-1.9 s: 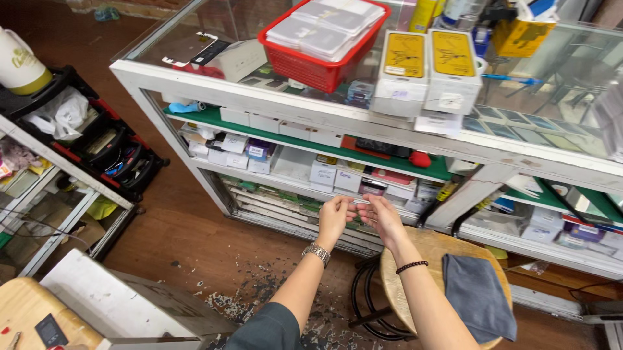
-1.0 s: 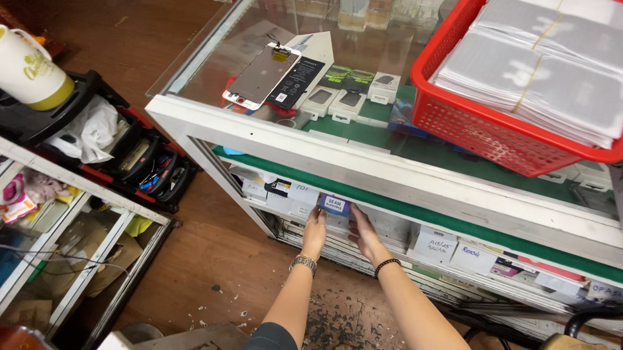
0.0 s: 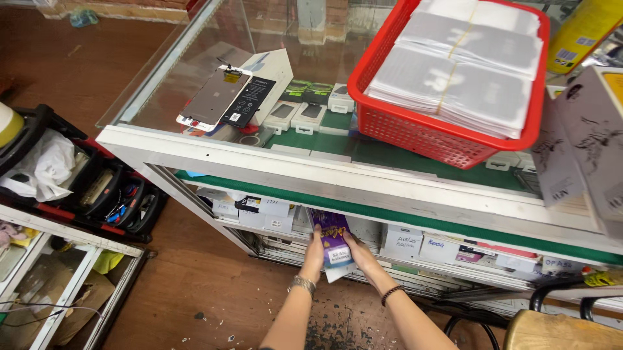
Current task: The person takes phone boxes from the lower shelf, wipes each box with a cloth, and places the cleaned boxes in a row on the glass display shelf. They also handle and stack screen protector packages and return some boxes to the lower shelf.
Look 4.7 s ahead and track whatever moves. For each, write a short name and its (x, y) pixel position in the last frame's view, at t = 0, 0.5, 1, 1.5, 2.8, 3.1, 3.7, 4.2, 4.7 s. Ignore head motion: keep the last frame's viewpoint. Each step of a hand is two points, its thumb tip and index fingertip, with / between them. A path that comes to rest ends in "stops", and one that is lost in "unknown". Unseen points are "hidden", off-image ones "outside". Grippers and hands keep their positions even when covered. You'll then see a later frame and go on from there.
purple glass box stacked on a white box: (334, 240) (432, 304) outside outside outside stops
pair of stacked yellow-and-white boxes marked A51: (275, 212) (275, 212) (275, 212) (275, 212) (275, 212) (275, 212) (275, 212) (289, 219) (313, 238)
left hand: (318, 220)/(326, 226) (413, 301)/(406, 292) outside outside (441, 287)/(437, 279) (348, 258)/(349, 246) (276, 222)/(267, 215) (269, 220)/(270, 215) (291, 207)/(307, 210)
right hand: (342, 229)/(337, 237) (459, 297)/(440, 292) outside outside (493, 297)/(474, 291) (397, 261)/(386, 259) (296, 226)/(298, 218) (297, 211)/(297, 213) (334, 227)/(343, 230)

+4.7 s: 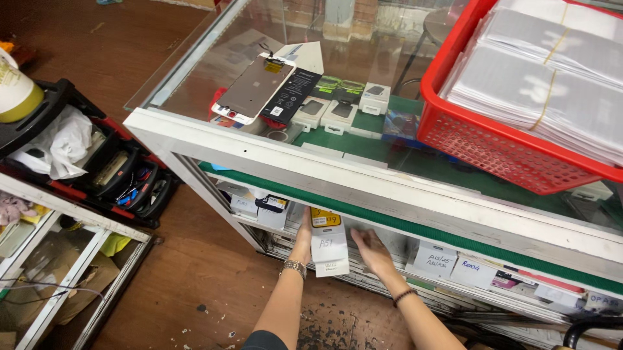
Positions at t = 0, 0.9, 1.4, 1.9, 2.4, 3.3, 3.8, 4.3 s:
pair of stacked yellow-and-white boxes marked A51: (328, 238) (475, 344) outside outside outside outside hidden hidden
left hand: (306, 203)/(321, 207) (442, 329)/(424, 307) outside outside outside (488, 310)/(498, 304) (333, 240)/(343, 234) (277, 211)/(266, 196)
right hand: (350, 228)/(357, 231) (496, 337)/(478, 320) outside outside outside (585, 329)/(555, 321) (379, 247)/(365, 249) (293, 227)/(301, 192)

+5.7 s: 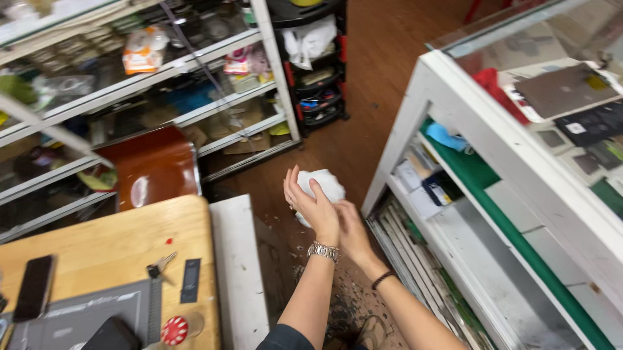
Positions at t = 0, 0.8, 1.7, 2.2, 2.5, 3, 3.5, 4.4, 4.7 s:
crumpled white wad: (320, 192) (229, 243) (232, 226) stops
black screen protector box: (438, 192) (438, 192) (437, 198) (439, 208) (459, 265) outside outside hidden hidden
left hand: (312, 181)/(297, 168) (251, 203)/(220, 197) (434, 192)/(430, 173) (419, 189)/(414, 181) (453, 226)/(430, 215) (518, 349)/(477, 304) outside unknown
right hand: (333, 221)/(332, 205) (251, 255)/(249, 248) (447, 188)/(452, 194) (467, 195)/(455, 196) (471, 266)/(451, 264) outside outside unknown

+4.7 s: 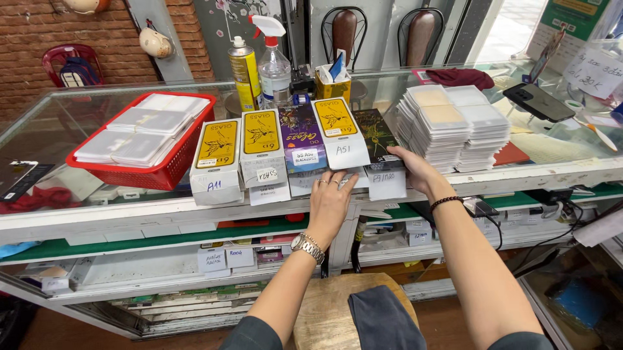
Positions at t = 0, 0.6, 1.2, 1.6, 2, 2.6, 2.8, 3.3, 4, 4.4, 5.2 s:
yellow-and-white glass box with small printed label: (54, 276) (54, 276) (54, 276) (54, 276) (54, 276) (71, 280) (89, 278) (106, 273) (171, 291) (253, 296) (326, 299)
yellow-and-white glass box with handwritten flap: (56, 286) (56, 286) (56, 286) (56, 286) (56, 286) (71, 291) (90, 287) (104, 281) (170, 313) (250, 326) (338, 338)
left hand: (348, 191)/(355, 174) (328, 234)/(331, 224) (196, 278)/(199, 272) (94, 288)/(101, 286) (35, 308)/(44, 304) (43, 304)/(59, 300) (39, 299)/(52, 299) (76, 262)/(96, 264) (156, 306)/(171, 299) (239, 305)/(261, 299) (319, 298)/(326, 294)
right hand: (390, 142)/(382, 151) (371, 220)/(370, 215) (222, 280)/(219, 281) (142, 289)/(142, 292) (92, 271)/(96, 273) (70, 260)/(94, 269) (95, 257)/(112, 265) (106, 257)/(119, 257) (177, 293)/(186, 289) (259, 300)/(264, 294) (371, 349)/(375, 321)

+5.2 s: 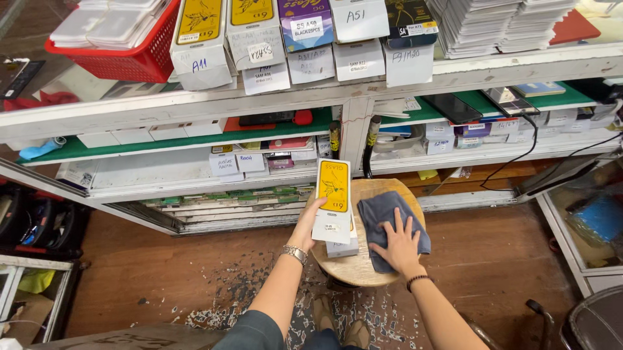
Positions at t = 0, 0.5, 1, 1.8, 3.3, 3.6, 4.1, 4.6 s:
yellow-and-white glass box with small printed label: (333, 199) (361, 182) (356, 192) (369, 175) (403, 209) stops
yellow-and-white glass box with handwritten flap: (342, 238) (342, 238) (342, 238) (342, 238) (330, 211) (332, 212) (344, 202) (346, 205)
dark gray cloth: (391, 228) (362, 192) (357, 170) (399, 171) (427, 219) (395, 199) (364, 192) (345, 189)
left hand: (325, 197)/(334, 196) (354, 194)/(359, 192) (346, 195)/(350, 186) (339, 180)/(346, 176) (351, 216)/(305, 196) (346, 214)/(318, 196) (318, 188)/(328, 186) (319, 178)/(338, 177)
right hand: (375, 246)/(382, 222) (363, 201)/(365, 174) (361, 191)/(354, 170) (408, 160)/(410, 151) (438, 200)/(427, 199) (406, 181)/(393, 180) (354, 182)/(350, 170) (334, 177)/(324, 160)

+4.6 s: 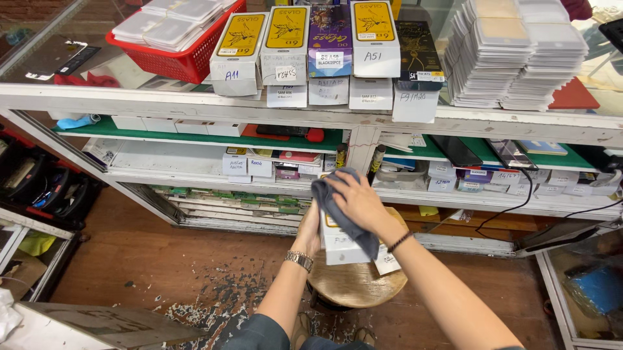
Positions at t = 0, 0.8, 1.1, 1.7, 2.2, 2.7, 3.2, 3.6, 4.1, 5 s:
yellow-and-white glass box with handwritten flap: (341, 224) (325, 214) (318, 194) (301, 196) (329, 180) (278, 161) (284, 175) (314, 211) (315, 196) (359, 200)
dark gray cloth: (343, 209) (379, 192) (333, 205) (371, 230) (383, 236) (383, 236) (383, 236) (383, 236) (386, 220) (397, 197)
stack of peach-and-white screen protector packets: hidden hidden hidden hidden hidden (346, 217) (325, 228) (337, 237) stops
left hand: (320, 194)/(338, 197) (309, 200)/(323, 201) (303, 187)/(321, 182) (278, 190)/(291, 185) (329, 185)/(293, 163) (265, 165)/(243, 162) (269, 168)/(287, 165) (297, 202)/(315, 203) (297, 186)/(303, 188) (348, 188)/(344, 188)
right hand: (333, 195)/(327, 178) (372, 170)/(367, 174) (333, 222)/(329, 199) (357, 223)/(358, 209) (375, 202)/(339, 193) (355, 222)/(344, 219) (336, 240)/(332, 237) (365, 241)/(366, 240) (390, 212)/(399, 203) (397, 201)/(399, 185)

